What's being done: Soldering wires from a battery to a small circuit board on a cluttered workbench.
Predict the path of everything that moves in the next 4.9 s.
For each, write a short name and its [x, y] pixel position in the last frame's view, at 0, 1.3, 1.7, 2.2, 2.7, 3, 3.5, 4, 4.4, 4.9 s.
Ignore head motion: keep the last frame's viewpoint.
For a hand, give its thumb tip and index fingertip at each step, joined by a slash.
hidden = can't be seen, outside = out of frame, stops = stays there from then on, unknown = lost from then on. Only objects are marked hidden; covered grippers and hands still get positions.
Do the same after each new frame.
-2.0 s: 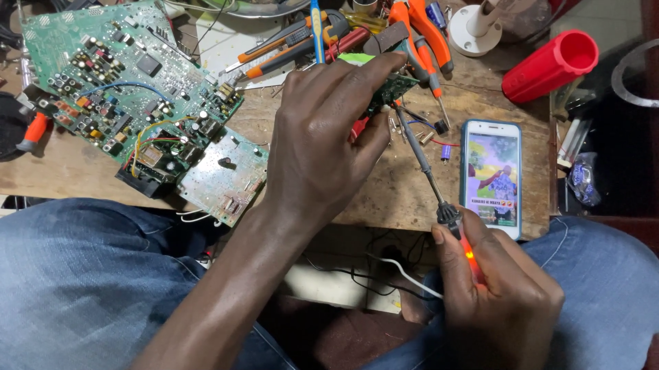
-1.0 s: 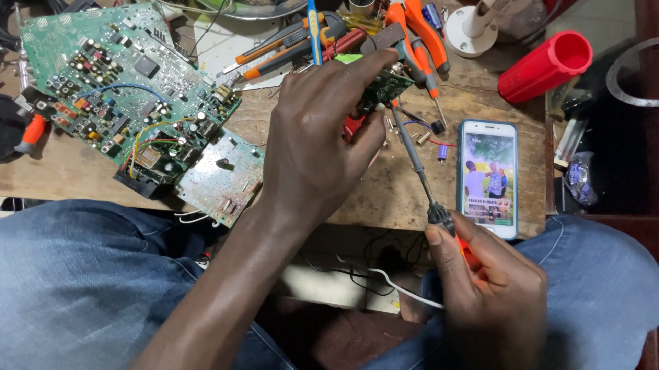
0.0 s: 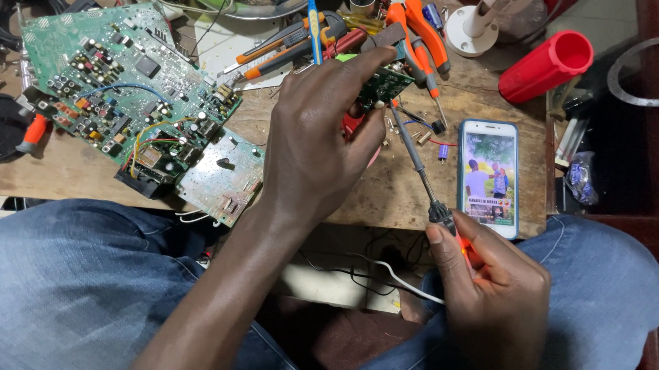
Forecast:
left hand: [380, 110]/[386, 51] [374, 114]/[390, 77] [377, 119]/[392, 77] [378, 119]/[391, 80] [377, 112]/[387, 66] [380, 109]/[385, 57] [380, 107]/[386, 51] [379, 115]/[393, 57] [378, 111]/[388, 43] [381, 110]/[388, 49]
right hand: [435, 234]/[450, 213] [431, 234]/[444, 214] [431, 235]/[446, 213] [431, 235]/[444, 213] [429, 233]/[440, 216] [431, 236]/[454, 212] [433, 232]/[440, 219] [436, 234]/[429, 228] [437, 235]/[430, 227] [438, 231]/[425, 234]

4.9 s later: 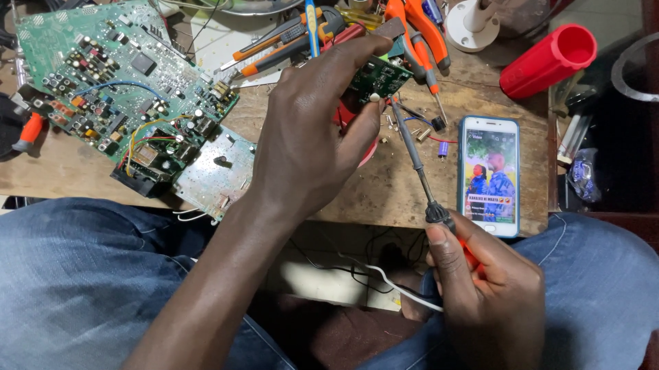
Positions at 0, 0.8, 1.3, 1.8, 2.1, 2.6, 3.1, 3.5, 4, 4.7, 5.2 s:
left hand: [378, 108]/[385, 45] [376, 113]/[392, 69] [375, 113]/[391, 68] [373, 102]/[391, 30] [376, 101]/[387, 44] [380, 104]/[392, 37] [372, 108]/[385, 59] [381, 110]/[387, 63] [368, 108]/[376, 51] [376, 103]/[376, 51] [381, 106]/[375, 69]
right hand: [436, 230]/[424, 234] [435, 235]/[424, 254] [435, 239]/[456, 212] [442, 231]/[434, 218] [437, 229]/[427, 224] [432, 228]/[420, 226] [430, 227]/[420, 244] [429, 227]/[420, 248] [429, 229]/[417, 241] [429, 228]/[418, 249] [429, 232]/[422, 265]

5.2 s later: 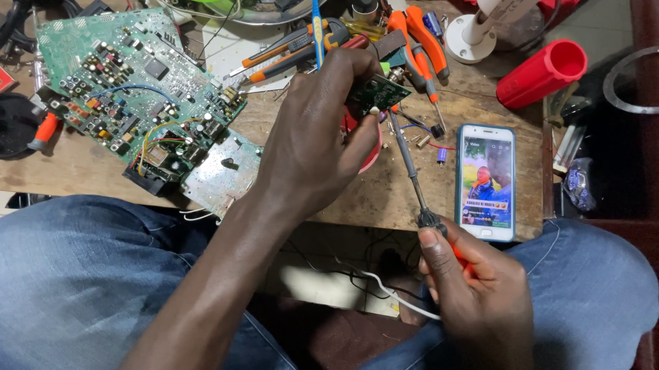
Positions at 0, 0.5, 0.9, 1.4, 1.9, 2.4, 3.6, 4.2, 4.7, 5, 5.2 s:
soldering iron with glowing red handle: [427, 219] [428, 224] [430, 221] [433, 219] [434, 218] [433, 220] [440, 221] [445, 216] [474, 169] [442, 82] [424, 74]
small dark green circuit board: [381, 95] [384, 97] [384, 97] [383, 93] [382, 92] [385, 96] [386, 102] [381, 85] [358, 70] stops
left hand: [383, 114]/[378, 80] [379, 121]/[381, 82] [378, 121]/[382, 82] [379, 117]/[381, 77] [384, 110]/[384, 76] [377, 121]/[389, 82] [367, 128]/[390, 83] [375, 108]/[379, 64] [361, 94]/[365, 34] [343, 71]/[358, 36] [344, 68]/[356, 33]
right hand: [427, 234]/[420, 266] [432, 236]/[402, 240] [428, 238]/[422, 272] [425, 239]/[441, 215] [429, 236]/[442, 217] [430, 237]/[428, 229] [433, 238]/[453, 219] [440, 234]/[432, 234] [418, 186]/[430, 210] [369, 120]/[405, 125] [359, 114]/[383, 104]

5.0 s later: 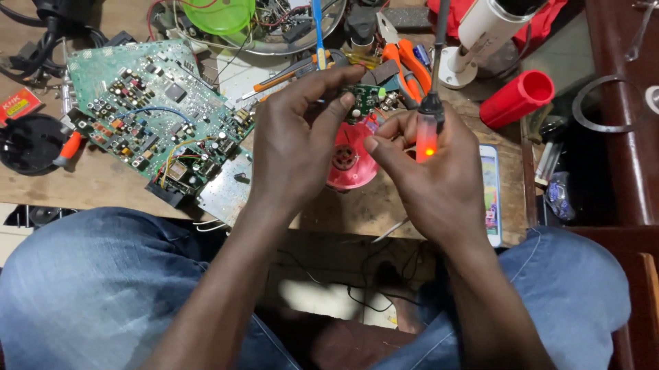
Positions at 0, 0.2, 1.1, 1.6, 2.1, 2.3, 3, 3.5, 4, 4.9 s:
soldering iron with glowing red handle: [431, 107] [416, 100] [434, 99] [434, 100] [435, 99] [435, 98] [435, 99] [445, 99] [451, 96] [429, 121]
small dark green circuit board: [366, 100] [365, 97] [359, 97] [359, 100] [361, 103] [361, 104] [361, 107] [358, 101] [351, 99] [349, 100]
left hand: [349, 97]/[361, 69] [349, 95]/[359, 67] [345, 93]/[351, 63] [346, 94]/[356, 68] [350, 100]/[360, 71] [350, 102]/[363, 72] [353, 105]/[361, 78] [345, 109]/[355, 88] [333, 102]/[339, 91] [338, 106]/[335, 94]
right hand: [370, 138]/[401, 142] [361, 133]/[382, 124] [367, 128]/[374, 130] [369, 130]/[396, 146] [372, 126]/[407, 131] [372, 125]/[407, 132] [369, 123]/[404, 140] [378, 128]/[411, 140] [392, 124]/[424, 136] [392, 138]/[402, 149]

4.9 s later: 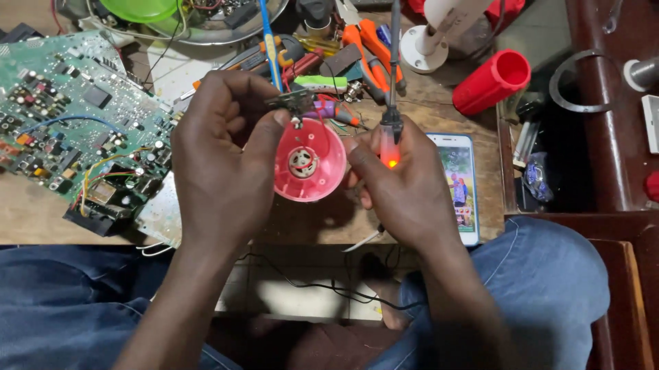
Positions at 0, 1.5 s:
soldering iron with glowing red handle: [391, 119] [477, 115]
left hand: [279, 110]/[273, 97] [272, 117]/[273, 80]
right hand: [351, 141]/[364, 153] [429, 141]/[446, 141]

